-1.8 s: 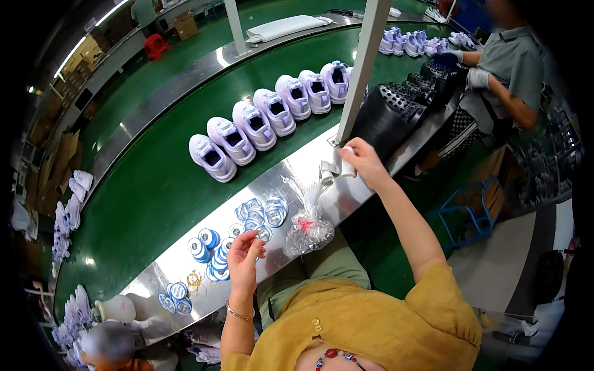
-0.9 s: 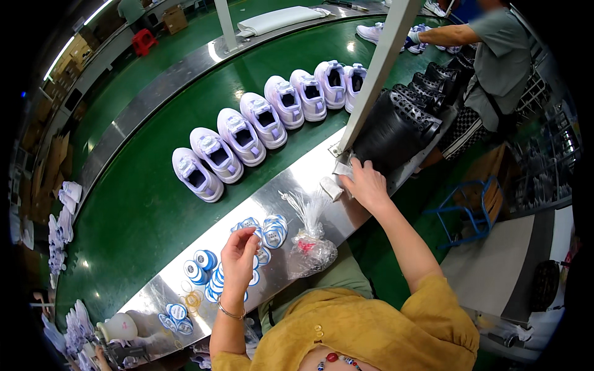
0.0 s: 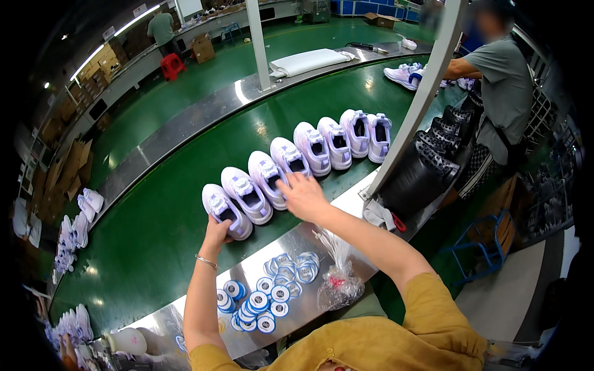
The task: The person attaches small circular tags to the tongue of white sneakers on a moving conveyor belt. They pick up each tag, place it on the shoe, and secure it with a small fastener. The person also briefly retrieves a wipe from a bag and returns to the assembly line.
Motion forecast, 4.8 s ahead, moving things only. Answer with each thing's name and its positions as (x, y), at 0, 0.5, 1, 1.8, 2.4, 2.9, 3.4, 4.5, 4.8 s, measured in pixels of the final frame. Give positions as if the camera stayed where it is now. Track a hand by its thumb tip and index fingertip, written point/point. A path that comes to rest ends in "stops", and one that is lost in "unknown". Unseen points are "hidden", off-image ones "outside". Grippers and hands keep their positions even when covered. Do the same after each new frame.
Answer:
white and lilac sneaker: (226, 211) (263, 175) (326, 150) (310, 199) stops
white and lilac sneaker: (246, 195) (284, 165) (338, 136) (310, 167) stops
white and lilac sneaker: (269, 179) (306, 145) (352, 128) (339, 169) stops
white and lilac sneaker: (291, 160) (325, 135) (362, 119) (355, 155) stops
white and lilac sneaker: (313, 148) (341, 125) (370, 111) (368, 142) stops
white and lilac sneaker: (334, 142) (359, 121) (383, 108) (378, 131) stops
white and lilac sneaker: (355, 133) (375, 114) (397, 104) (388, 118) stops
white and lilac sneaker: (379, 136) (391, 114) (402, 108) (416, 149) stops
clear plastic loop fastener: hidden hidden hidden (335, 243) (332, 282) (296, 290) (292, 300) (304, 302) (307, 318)
round blue-rimmed silver tag: hidden hidden hidden hidden hidden (290, 296) (291, 306) (299, 306) (309, 326)
left hand: (233, 221)/(222, 212) (273, 185)/(256, 180) (326, 156)/(315, 150) (354, 296)/(343, 278) (295, 308)/(292, 302) (287, 307)/(283, 299) (291, 305)/(292, 303) (300, 307)/(297, 304) (304, 323)/(305, 320)
right hand: (291, 197)/(281, 184) (317, 174)/(313, 157) (342, 219)/(337, 211) (332, 234)/(336, 232) (335, 283)/(336, 283) (298, 293)/(302, 287) (297, 303)/(298, 299) (309, 304)/(312, 303) (314, 319)/(314, 320)

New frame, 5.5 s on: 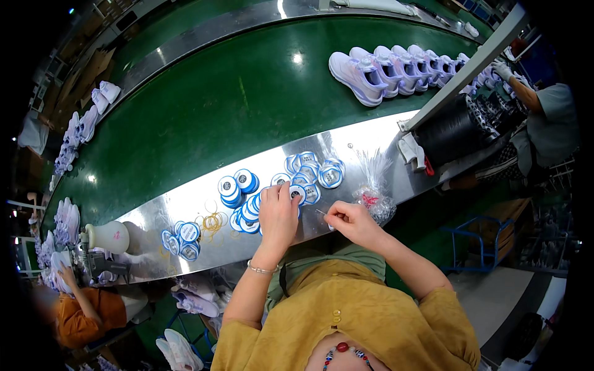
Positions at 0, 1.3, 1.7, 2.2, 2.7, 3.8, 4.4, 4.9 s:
white and lilac sneaker: (357, 79) (357, 79) (357, 79) (363, 61) (353, 64) (343, 58) stops
clear plastic loop fastener: (321, 213) (321, 181) (343, 161) (395, 112) (367, 87) (355, 85) (346, 81) (339, 84)
round blue-rimmed silver tag: (331, 225) (318, 197) (327, 181) (380, 136) (365, 106) (337, 116) (331, 116) (324, 119)
round blue and white tag: (281, 182) (311, 186) (338, 171) (398, 123) (380, 89) (352, 97) (347, 95) (341, 97)
left hand: (300, 199)/(293, 192) (316, 187)/(313, 185) (338, 159)/(337, 160) (371, 85)/(372, 73) (347, 84)/(344, 80) (350, 86)/(350, 88) (341, 84)/(344, 77) (338, 90)/(343, 72)
right hand: (327, 219)/(332, 219) (326, 184)/(329, 186) (348, 166)/(347, 161) (398, 113)/(396, 113) (383, 92)/(383, 93) (364, 80)/(359, 79) (351, 80)/(350, 82) (343, 84)/(342, 86)

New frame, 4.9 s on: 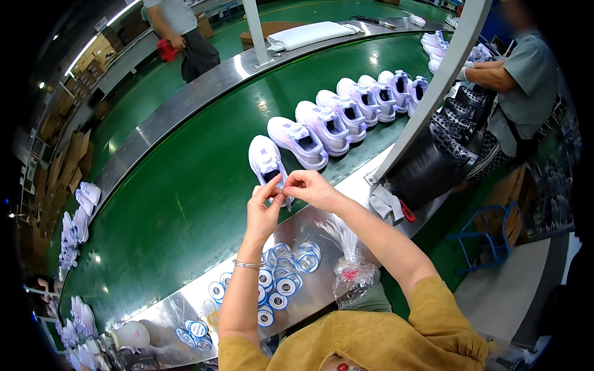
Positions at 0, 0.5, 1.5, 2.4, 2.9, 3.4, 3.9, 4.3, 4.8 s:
round blue-rimmed silver tag: (289, 204) (286, 208) (275, 239) stops
clear plastic loop fastener: hidden hidden hidden (372, 177) (370, 242) (333, 262) (318, 257) (327, 267) (327, 273)
round blue-rimmed silver tag: hidden hidden hidden hidden hidden hidden (314, 270) (315, 271) (323, 281)
left hand: (283, 197)/(281, 175) (280, 198)/(276, 179) (368, 258)/(363, 241) (368, 247)/(358, 231) (308, 278)/(306, 272) (310, 274)/(304, 268) (310, 280)/(306, 273) (313, 278)/(304, 270) (317, 280)/(316, 272)
right hand: (285, 190)/(286, 191) (281, 197)/(284, 197) (359, 201)/(362, 191) (370, 162)/(372, 165) (370, 238)/(371, 243) (335, 265)/(336, 266) (322, 270)/(325, 260) (331, 267)/(336, 269) (336, 281)/(332, 263)

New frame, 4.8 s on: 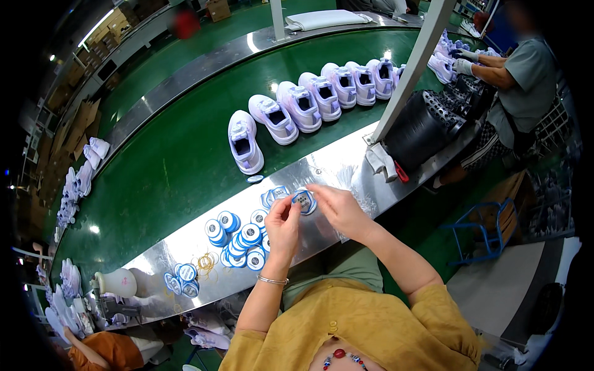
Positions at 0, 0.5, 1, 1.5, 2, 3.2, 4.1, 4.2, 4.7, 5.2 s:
white and lilac sneaker: (299, 107) (299, 107) (299, 107) (299, 107) (299, 107) (299, 107) (299, 107) (299, 107) (260, 114) (258, 112)
clear plastic loop fastener: (307, 189) (291, 207) (268, 255) (266, 250) (257, 228) (316, 158) (308, 123) (306, 119) (280, 130) (280, 129)
round blue-rimmed silver tag: (303, 201) (286, 212) (271, 268) (265, 259) (257, 244) (314, 158) (314, 105) (308, 107) (293, 118) (290, 116)
round blue and white tag: hidden hidden (234, 240) (236, 237) (242, 229) (314, 163) (317, 111) (312, 113) (297, 123) (294, 121)
left hand: (299, 204)/(299, 197) (291, 219)/(290, 212) (266, 258)/(268, 260) (240, 237)/(232, 232) (243, 226)/(241, 223) (306, 143)/(306, 133) (303, 130)/(298, 127) (292, 131)/(285, 125) (267, 130)/(263, 127) (267, 129)/(266, 130)
right hand: (315, 197)/(312, 181) (294, 210)/(287, 207) (270, 261)/(275, 258) (268, 251)/(274, 249) (261, 228)/(267, 231) (321, 161)/(320, 161) (314, 122)/(314, 121) (312, 122)/(313, 121) (290, 131)/(293, 132) (289, 133)/(289, 131)

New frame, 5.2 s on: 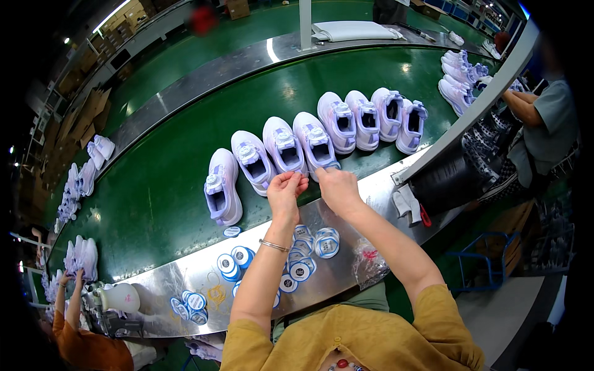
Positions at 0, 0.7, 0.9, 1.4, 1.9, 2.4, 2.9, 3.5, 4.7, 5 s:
white and lilac sneaker: (285, 147) (276, 156) stops
clear plastic loop fastener: (311, 174) (294, 169) (298, 169) (291, 173) (280, 177) (284, 176) hidden hidden hidden hidden
round blue-rimmed silver tag: (329, 168) (306, 176) (301, 179) (297, 187) (280, 190) (270, 193) (258, 196) stops
round blue and white tag: (329, 168) (315, 177) (310, 180) (299, 188) (283, 190) hidden hidden hidden hidden hidden
clear plastic loop fastener: hidden hidden hidden hidden hidden hidden hidden (410, 219) (319, 262) (315, 269)
left hand: (297, 173)/(294, 173) (285, 176)/(287, 173) (297, 175)/(299, 175) (285, 175)/(287, 175) (280, 182)/(277, 163) (284, 181)/(281, 163) (296, 220)/(293, 211) (393, 261)/(389, 240) (311, 266)/(309, 255) (302, 276)/(302, 270)
right hand: (322, 180)/(322, 178) (308, 174)/(303, 166) (302, 168)/(298, 164) (296, 172)/(294, 172) (283, 178)/(283, 179) (287, 179)/(290, 179) (401, 208)/(401, 208) (416, 210)/(417, 211) (321, 267)/(322, 259) (320, 270)/(320, 267)

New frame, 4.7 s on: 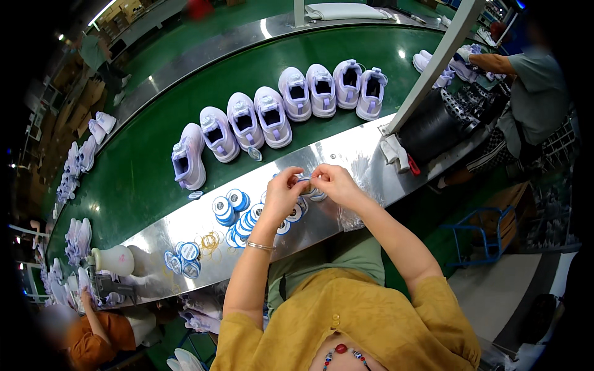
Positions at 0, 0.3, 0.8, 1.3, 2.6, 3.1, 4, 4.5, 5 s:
white and lilac sneaker: (294, 94) (294, 94) (294, 94) (294, 94) (294, 94) (294, 94) (294, 94) (254, 85) (245, 88)
clear plastic loop fastener: (311, 178) (307, 179) (304, 179) (305, 198) (308, 211) (301, 201) (275, 152) (267, 118) (250, 109)
round blue-rimmed silver tag: (303, 179) (299, 180) (298, 178) (309, 207) (314, 219) (302, 212) (280, 166) (273, 120) (254, 117)
round blue and white tag: hidden hidden hidden hidden (297, 211) (296, 207) (279, 167) (264, 140) (253, 119)
left hand: (304, 182)/(301, 173) (294, 183)/(294, 179) (298, 186)/(296, 184) (305, 205)/(305, 206) (298, 208)/(293, 203) (296, 205)/(291, 204) (267, 145)/(269, 146) (257, 115)/(257, 116) (242, 114)/(243, 116)
right hand: (313, 182)/(314, 178) (312, 177)/(312, 178) (310, 182)/(312, 182) (312, 202)/(309, 197) (313, 212)/(316, 214) (306, 205)/(309, 207) (279, 154)/(282, 155) (274, 119)/(276, 120) (262, 111)/(260, 105)

